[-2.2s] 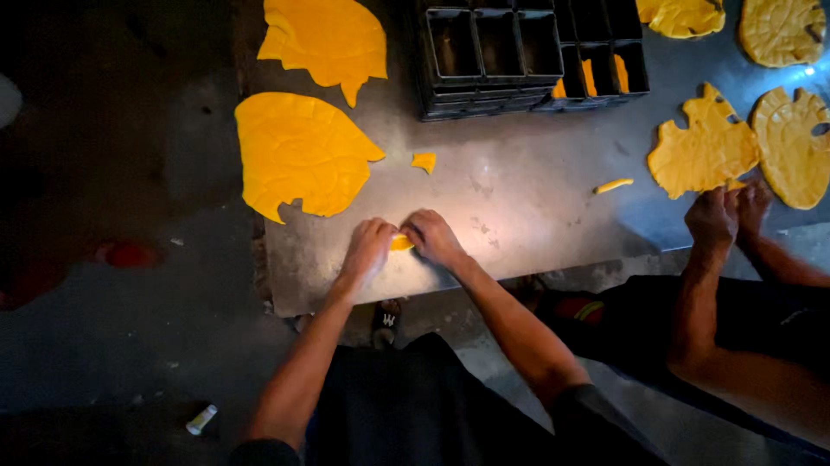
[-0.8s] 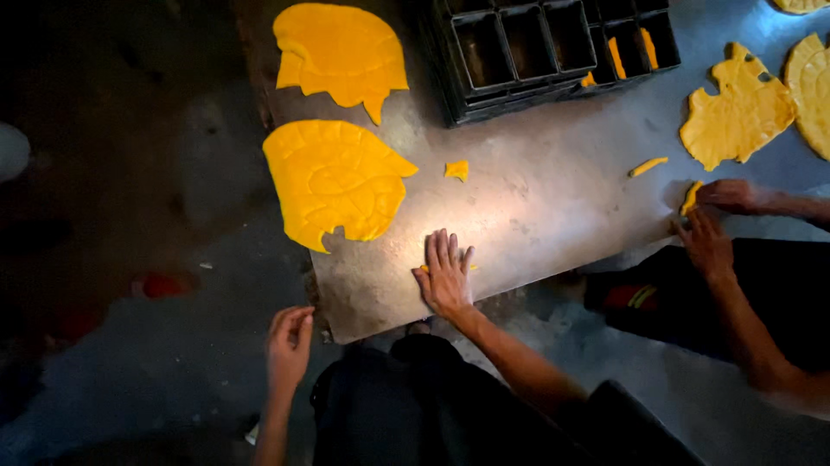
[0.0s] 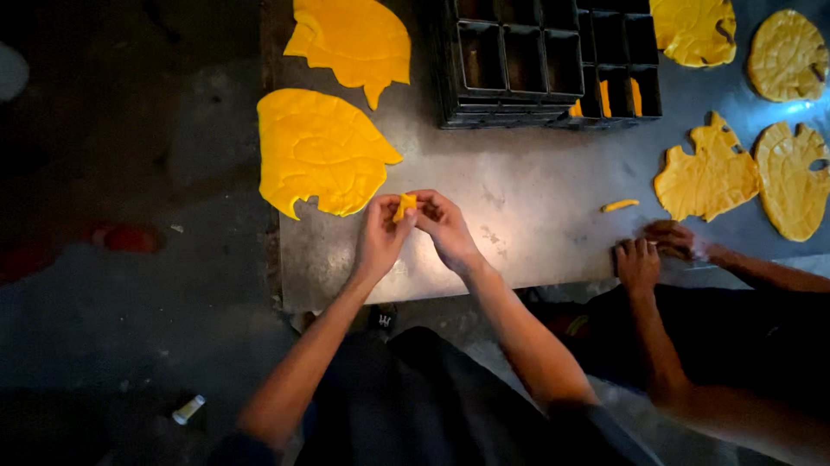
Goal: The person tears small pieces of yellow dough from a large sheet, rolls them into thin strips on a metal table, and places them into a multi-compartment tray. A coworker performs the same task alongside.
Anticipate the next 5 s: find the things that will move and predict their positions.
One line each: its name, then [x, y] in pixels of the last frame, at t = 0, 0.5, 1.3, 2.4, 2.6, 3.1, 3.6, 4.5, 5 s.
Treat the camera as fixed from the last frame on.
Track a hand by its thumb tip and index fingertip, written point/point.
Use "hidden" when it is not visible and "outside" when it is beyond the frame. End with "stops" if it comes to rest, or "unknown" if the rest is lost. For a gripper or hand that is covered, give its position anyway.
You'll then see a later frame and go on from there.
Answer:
small yellow dough piece: hidden hidden [431, 219] [431, 219] [431, 219] [431, 219] [431, 219] [408, 205] [422, 214]
small yellow dough piece: [405, 206] [410, 199] [380, 213] [405, 246] [402, 244] [396, 250] [390, 266] [390, 219] [390, 219]
left hand: [405, 219]/[398, 206] [399, 221]/[398, 203] [370, 226]/[372, 223] [363, 266]/[366, 264] [384, 258]/[377, 241] [383, 252]/[384, 245] [342, 295]/[343, 286] [245, 271]/[249, 264] [274, 285]/[281, 280]
right hand: [414, 214]/[410, 198] [405, 208]/[403, 199] [391, 185]/[390, 215] [392, 305]/[407, 268] [417, 258]/[413, 236] [413, 245]/[411, 238] [381, 246]/[396, 215] [410, 160]/[440, 138] [430, 172]/[450, 153]

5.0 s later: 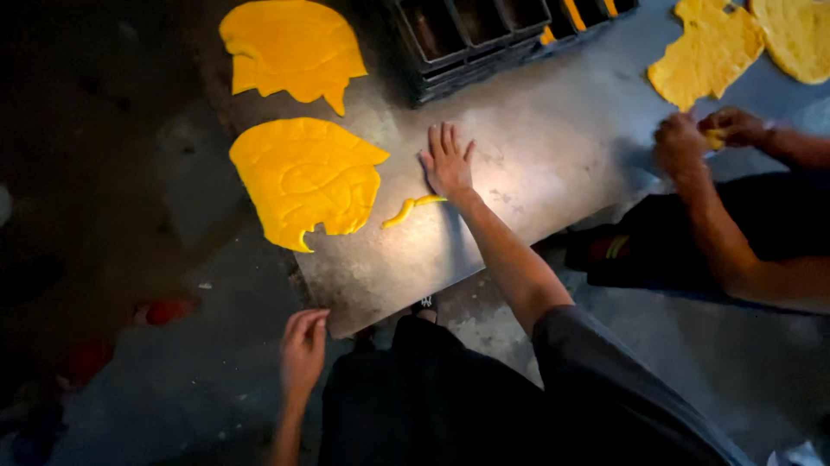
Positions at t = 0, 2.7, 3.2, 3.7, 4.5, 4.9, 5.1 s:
small yellow dough piece: [431, 199] hidden hidden hidden [458, 241] stops
small yellow dough piece: [399, 214] [399, 214] [399, 214] [399, 214] [399, 214] [428, 249] [431, 253]
right hand: [421, 154]/[434, 127] [491, 243]/[490, 218] [477, 228]/[468, 214] [467, 247]/[459, 234] [489, 245]/[487, 235] [470, 261]/[471, 247] [470, 254]/[472, 245]

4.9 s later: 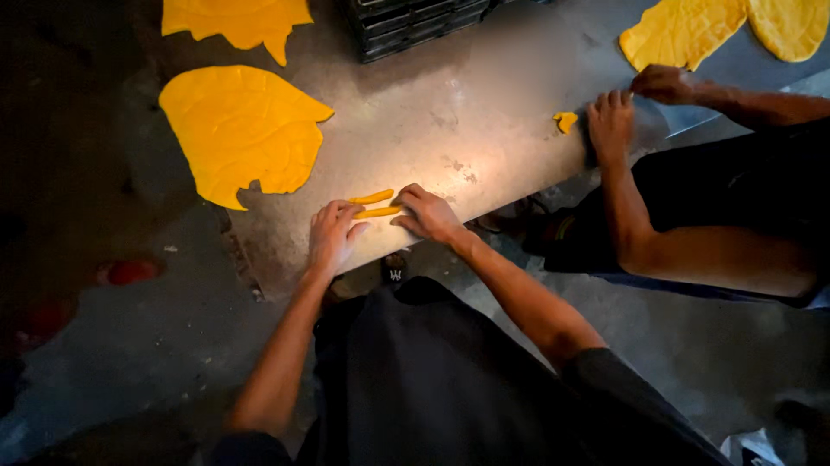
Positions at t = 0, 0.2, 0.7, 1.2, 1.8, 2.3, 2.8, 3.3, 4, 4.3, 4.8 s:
small yellow dough piece: [372, 198] [372, 198] [368, 197] [366, 193] [368, 198] [376, 197] [378, 199] [380, 208] outside outside outside
small yellow dough piece: [377, 212] [373, 215] [373, 215] [373, 215] [376, 215] [379, 210] [381, 206] [383, 213] outside outside outside
left hand: [363, 224]/[359, 210] [358, 215]/[354, 207] [357, 206]/[356, 196] [358, 207]/[356, 193] [356, 227]/[348, 211] [373, 222]/[358, 194] [374, 214]/[365, 179] [368, 228]/[366, 209] [275, 244]/[276, 233] [251, 289]/[249, 280] [197, 299]/[196, 288]
right hand: [393, 219]/[395, 204] [395, 211]/[398, 202] [381, 189]/[381, 183] [372, 184]/[373, 177] [391, 202]/[387, 190] [392, 210]/[388, 187] [388, 208]/[385, 191] [381, 218]/[379, 198] outside outside [359, 188]/[360, 169]

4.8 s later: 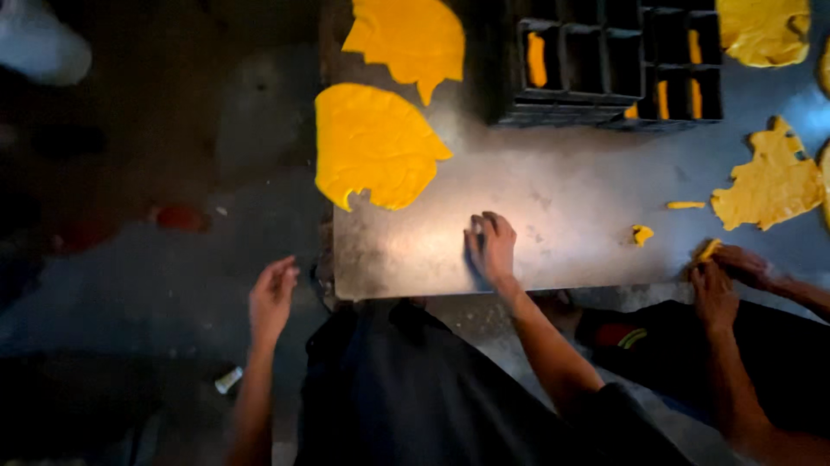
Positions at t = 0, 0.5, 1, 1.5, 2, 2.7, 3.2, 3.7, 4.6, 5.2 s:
small yellow dough piece: hidden hidden hidden [428, 138] [503, 181] [501, 207] [505, 202] [522, 181] [601, 191] [520, 224]
left hand: [289, 272]/[290, 261] [266, 286]/[270, 278] [261, 267]/[267, 259] [263, 291]/[270, 282] [318, 272]/[322, 263] [462, 200]/[463, 180] [468, 208]/[468, 201] [474, 167]/[474, 185] [413, 194]/[423, 208] [491, 222]/[490, 208]
right hand: [467, 233]/[475, 217] [440, 171]/[446, 168] [443, 180]/[452, 176] [428, 139]/[440, 133] [500, 174]/[507, 173] [478, 204]/[470, 204] [497, 179]/[484, 197] [511, 157]/[499, 186] [547, 213]/[556, 198] [516, 217]/[518, 200]

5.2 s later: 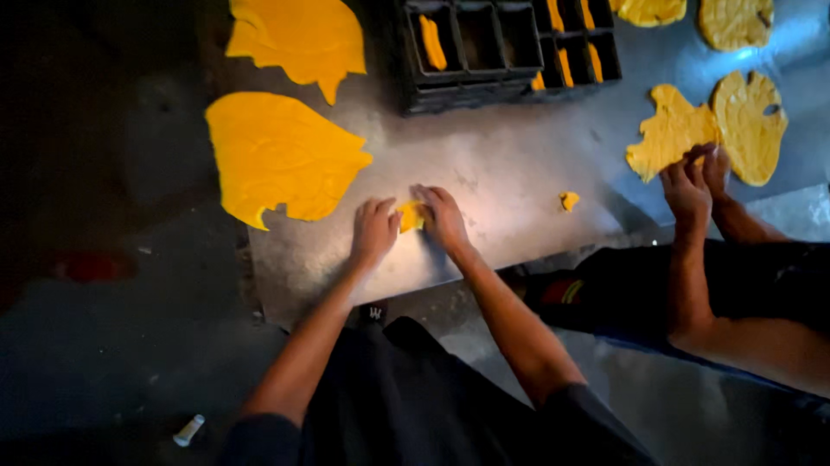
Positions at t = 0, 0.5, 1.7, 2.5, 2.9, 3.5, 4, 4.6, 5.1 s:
small yellow dough piece: [411, 216] [413, 231] hidden [410, 193] stops
small yellow dough piece: hidden hidden hidden hidden hidden [334, 252] [373, 259] [369, 221] [335, 214]
left hand: [399, 218]/[394, 205] [399, 229]/[404, 223] [167, 294]/[172, 287] [184, 307]/[190, 299] [179, 307]/[185, 300] [234, 287]/[240, 280] [360, 246]/[375, 238] [367, 228]/[367, 222] [310, 181]/[325, 192]
right hand: [423, 208]/[421, 191] [427, 227]/[423, 219] [362, 206]/[393, 183] [315, 181]/[314, 176] [231, 226]/[246, 214] [332, 251]/[334, 245] [378, 256]/[377, 250] [377, 188]/[380, 207] [355, 162]/[340, 197]

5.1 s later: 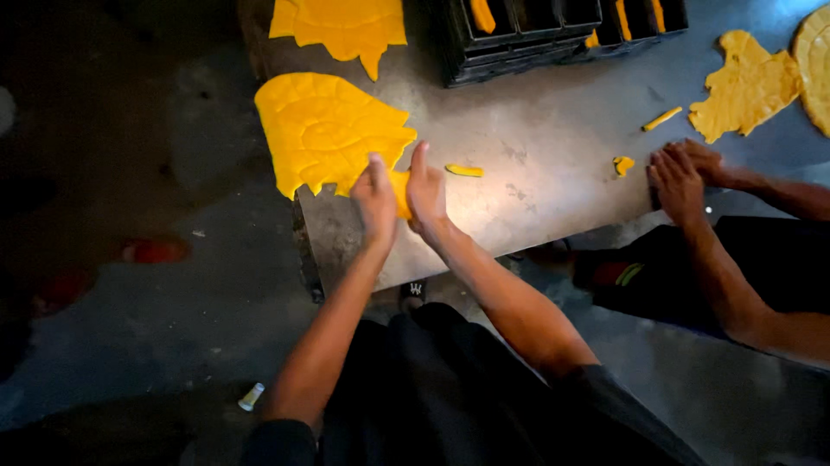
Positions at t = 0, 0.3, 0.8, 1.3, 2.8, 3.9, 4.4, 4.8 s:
small yellow dough piece: [464, 171] [464, 171] [464, 171] [464, 171] [464, 171] [458, 175] [454, 193] [451, 207]
small yellow dough piece: [399, 193] [391, 219] [438, 207] [433, 211] hidden [427, 209] stops
left hand: [377, 161]/[390, 171] [371, 174]/[383, 200] [408, 226]/[408, 223] [429, 209]/[429, 206] [250, 346]/[244, 347] [281, 359]/[278, 355] [361, 264]/[343, 271] [438, 216]/[441, 205]
right hand: [423, 141]/[407, 177] [403, 211]/[398, 210] [432, 260]/[442, 222] [453, 210]/[448, 202] [404, 186]/[427, 157] [460, 131]/[485, 107] [456, 219]/[460, 198] [469, 208]/[470, 198]

